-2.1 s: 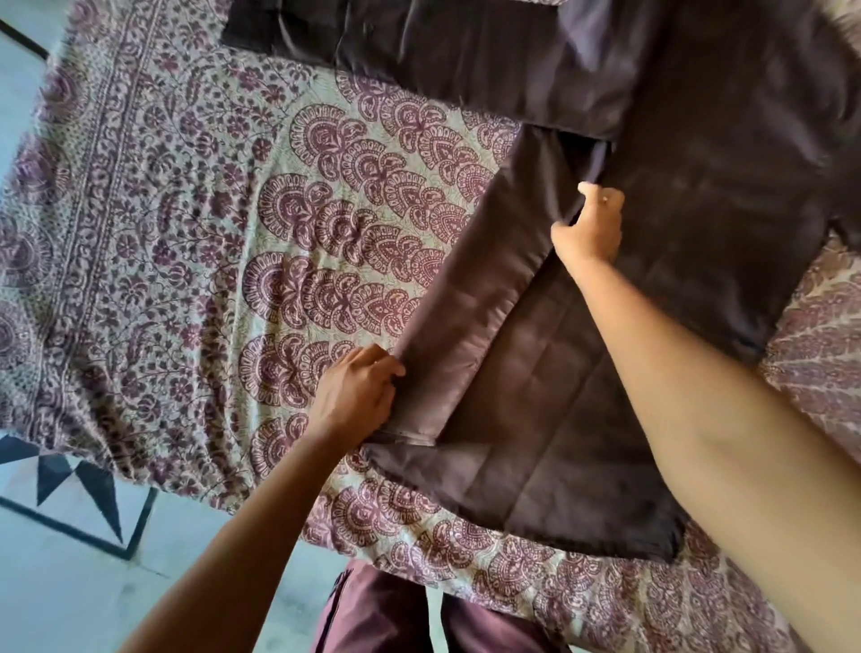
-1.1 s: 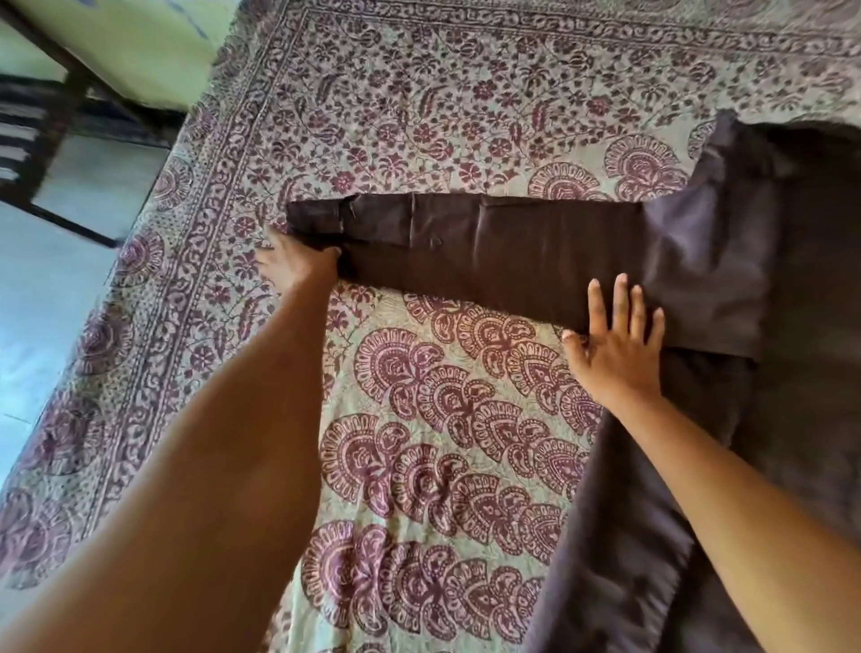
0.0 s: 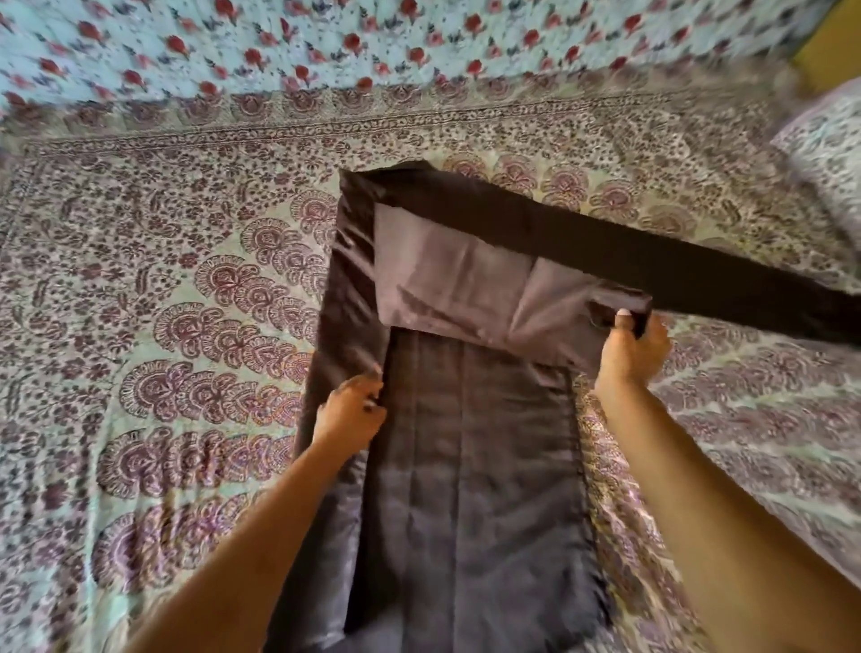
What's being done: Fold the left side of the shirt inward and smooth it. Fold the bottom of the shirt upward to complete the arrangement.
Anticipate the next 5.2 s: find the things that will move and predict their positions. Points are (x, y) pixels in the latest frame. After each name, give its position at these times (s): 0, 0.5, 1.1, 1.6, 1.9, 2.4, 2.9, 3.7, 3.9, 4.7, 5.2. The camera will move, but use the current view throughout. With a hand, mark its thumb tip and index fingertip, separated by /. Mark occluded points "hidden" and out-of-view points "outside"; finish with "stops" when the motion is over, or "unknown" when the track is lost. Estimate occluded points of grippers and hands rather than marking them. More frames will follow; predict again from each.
dark brown long-sleeved shirt: (464, 370) (450, 358) (435, 325) (453, 333) (453, 328) (466, 346) stops
left hand: (384, 411)/(388, 392) (351, 426)/(352, 402) (312, 206)/(332, 177) (356, 190)/(350, 183) (330, 177)/(336, 169) (370, 190)/(364, 178) (381, 421)/(405, 387) (344, 538)/(366, 495) (317, 502)/(333, 465) (338, 542)/(351, 498) (343, 576)/(358, 523)
right hand: (634, 312)/(642, 313) (508, 317)/(531, 301) (415, 209)/(419, 194) (430, 202)/(446, 208) (427, 197)/(432, 187) (399, 227)/(401, 206) (396, 247)/(395, 223) (356, 379)/(362, 343) (379, 474)/(401, 462) (389, 497)/(384, 482) (366, 478)/(357, 439)

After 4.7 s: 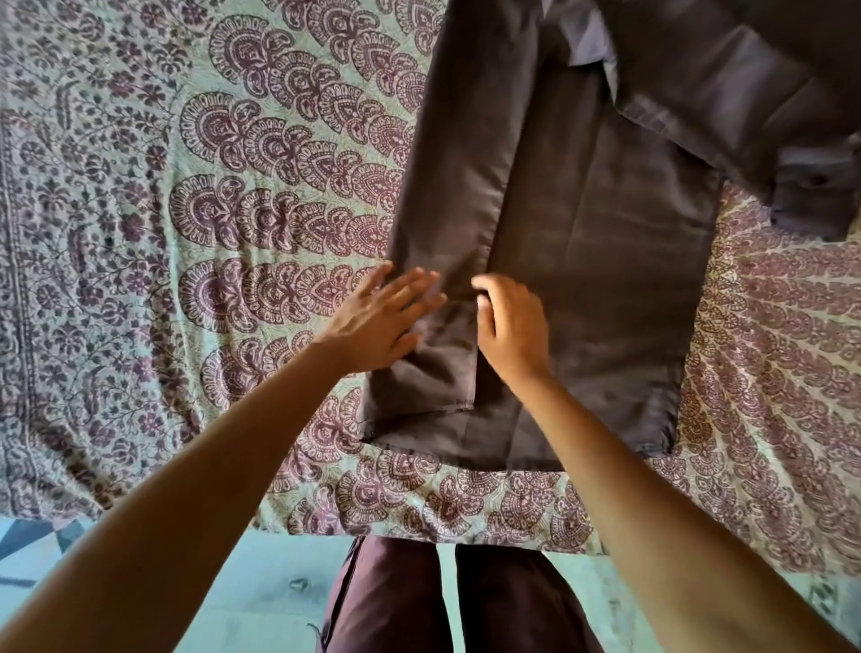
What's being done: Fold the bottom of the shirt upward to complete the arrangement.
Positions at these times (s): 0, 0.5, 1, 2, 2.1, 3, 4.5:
dark brown long-sleeved shirt: (572, 162) (572, 162) (572, 162) (531, 158) (545, 155) (574, 166) (578, 167)
left hand: (416, 331)/(432, 294) (421, 360)/(441, 317) (402, 380)/(418, 357) (613, 229)/(620, 221) (637, 203)/(645, 195) (416, 343)/(420, 322) (450, 187)/(449, 189)
right hand: (482, 297)/(475, 282) (451, 277)/(446, 235) (467, 271)/(482, 234) (768, 224)/(817, 184) (798, 184)/(839, 156) (509, 256)/(509, 279) (520, 155)/(530, 135)

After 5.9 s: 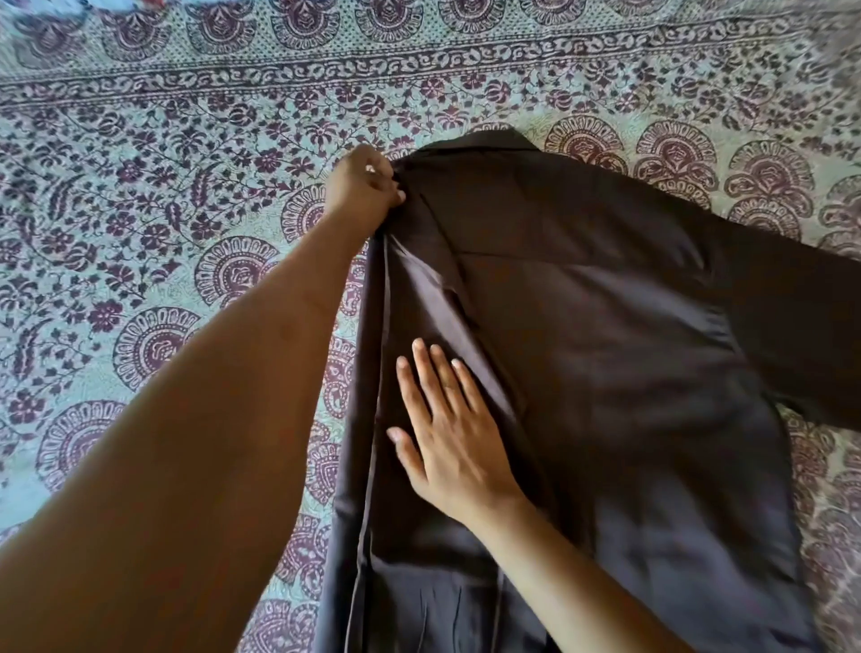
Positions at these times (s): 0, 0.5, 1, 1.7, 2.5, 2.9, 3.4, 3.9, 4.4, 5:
dark brown long-sleeved shirt: (558, 444) (564, 458) (565, 456) (567, 514) (590, 606) (587, 594) (578, 534) (569, 452) (570, 439) (565, 435)
left hand: (393, 205)/(385, 179) (384, 267)/(398, 260) (368, 354)/(341, 326) (380, 583)/(326, 564) outside outside (366, 443)/(366, 421) (378, 197)/(363, 192) (418, 188)/(421, 156) (408, 182)/(422, 171)
right hand: (394, 424)/(407, 359) (489, 357)/(483, 329) (489, 358)/(505, 361) (514, 413)/(526, 378) outside outside/(442, 618) (421, 375)/(430, 309) (497, 344)/(518, 304) (455, 274)/(471, 238) (466, 312)/(473, 273)

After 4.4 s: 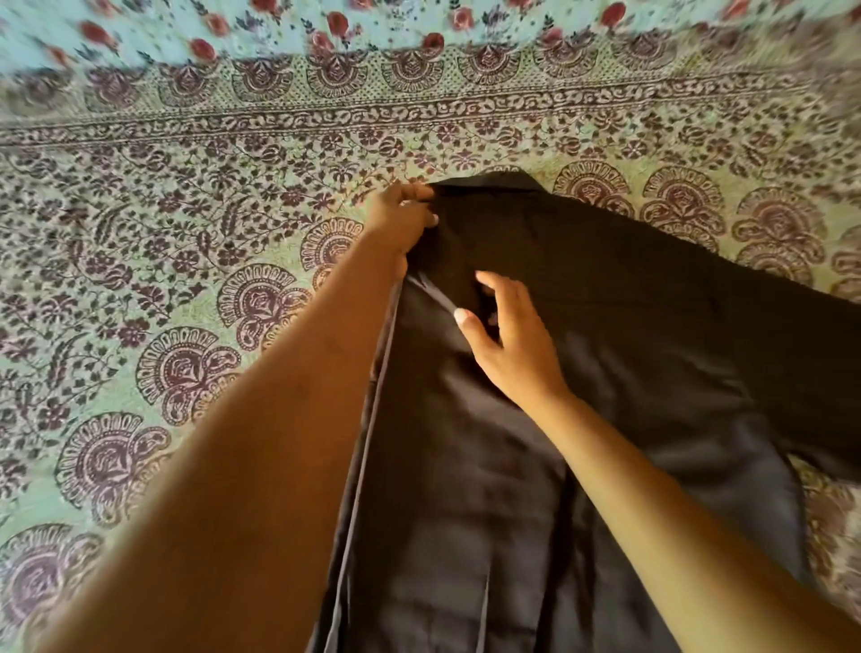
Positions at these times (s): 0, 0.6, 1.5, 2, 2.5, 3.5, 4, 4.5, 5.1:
dark brown long-sleeved shirt: (572, 478) (566, 473) (558, 499) stops
left hand: (429, 225)/(432, 197) (417, 221)/(431, 211) (424, 216)/(407, 185) (424, 375)/(416, 326) (466, 510)/(485, 447) outside outside outside outside
right hand: (459, 308)/(477, 274) (469, 344)/(478, 307) (471, 404)/(495, 347) (472, 353)/(482, 307) (443, 278)/(448, 238) (437, 521)/(442, 442) outside/(415, 588) outside outside

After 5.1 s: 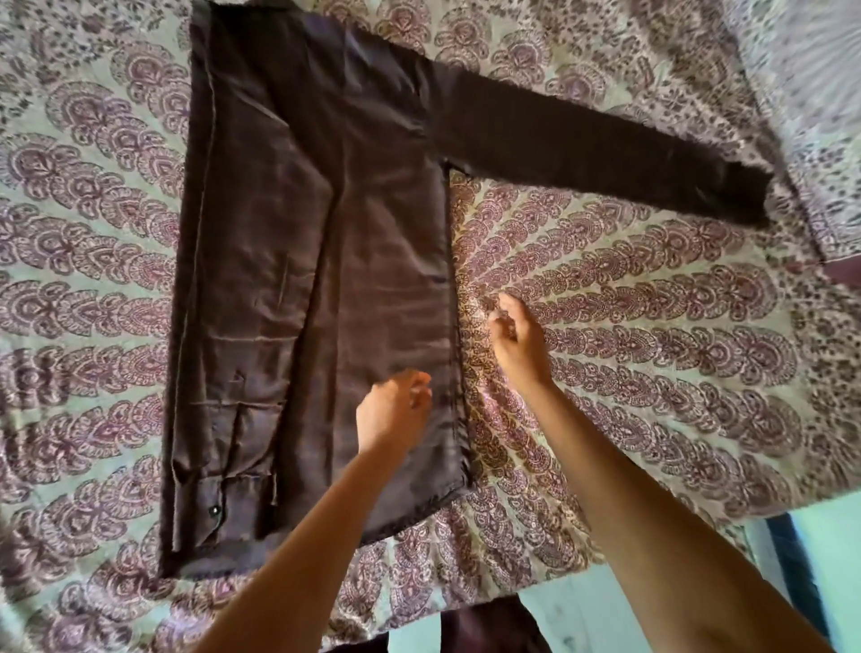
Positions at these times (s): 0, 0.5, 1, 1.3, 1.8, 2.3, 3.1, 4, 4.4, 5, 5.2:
dark brown long-sleeved shirt: (330, 249) (327, 261) (307, 261) (286, 271) (267, 268) (286, 252) (299, 227) (286, 236) (303, 236) (304, 245) (306, 246)
left hand: (422, 387)/(427, 377) (466, 398)/(428, 351) (392, 424)/(403, 390) (330, 436)/(313, 405) (307, 486)/(317, 465) (329, 352)/(327, 344) (451, 243)/(448, 234) outside (38, 117)/(24, 106) (241, 57)/(243, 42) (260, 60)/(267, 58)
right hand: (496, 315)/(499, 292) (464, 195)/(460, 190) (396, 162)/(396, 131) (294, 213)/(306, 170) (335, 270)/(321, 234) (448, 224)/(447, 196) (592, 165)/(576, 175) (247, 205)/(246, 153) (234, 199)/(244, 167) (310, 64)/(306, 33) (295, 48)/(296, 23)

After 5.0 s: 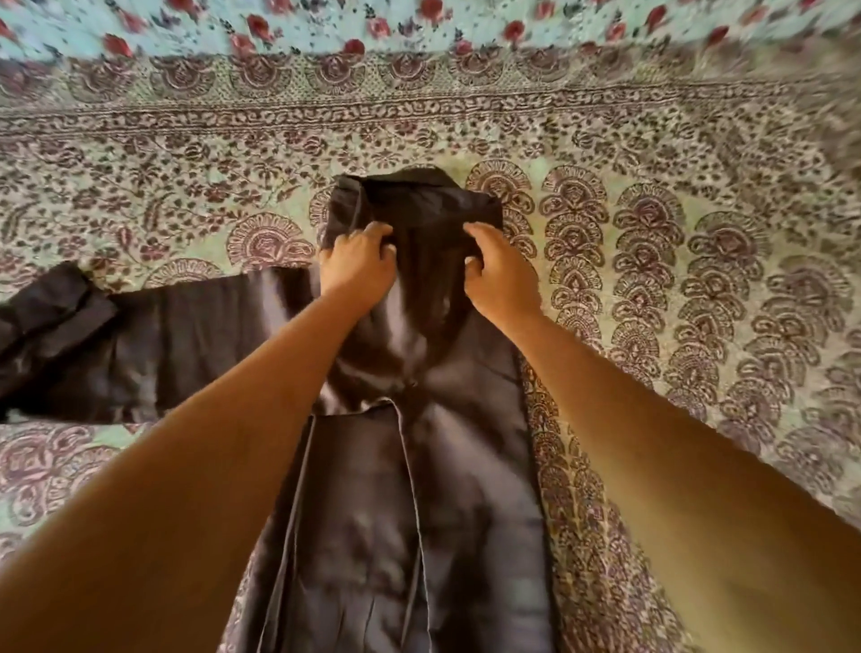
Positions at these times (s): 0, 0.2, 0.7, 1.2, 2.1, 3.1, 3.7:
left hand: (387, 243)/(388, 222) (406, 243)/(412, 238) (420, 230)/(415, 220) (405, 232)/(402, 226) outside/(532, 620) outside outside
right hand: (472, 254)/(470, 218) (449, 230)/(449, 199) (492, 213)/(502, 202) (474, 256)/(477, 221) (488, 364)/(492, 319) (467, 619)/(460, 528) (474, 605)/(471, 526)

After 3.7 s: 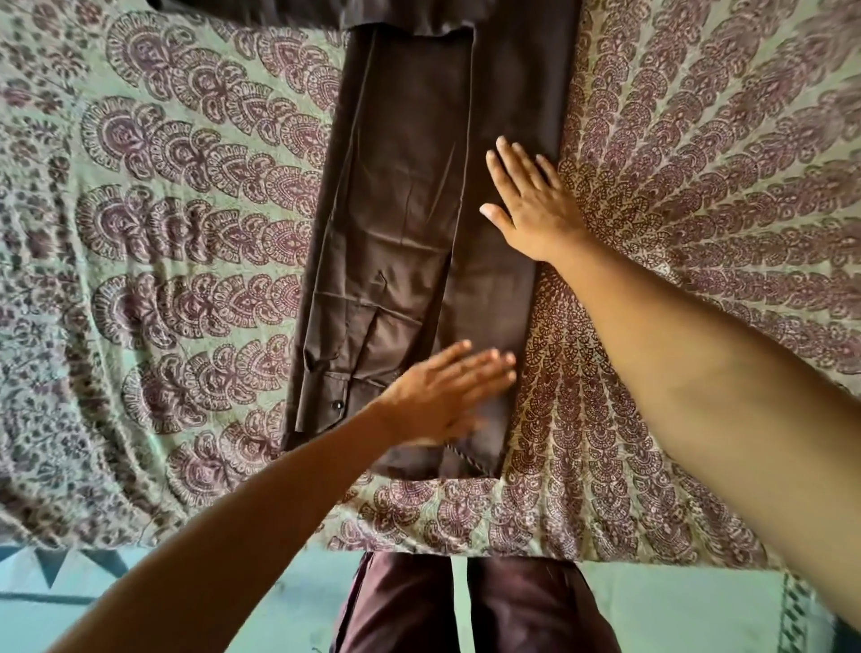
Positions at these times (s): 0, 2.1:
dark brown long-sleeved shirt: (437, 155) (458, 166)
left hand: (483, 417)/(507, 370) (460, 115)/(470, 132)
right hand: (487, 206)/(494, 152) (480, 15)/(459, 46)

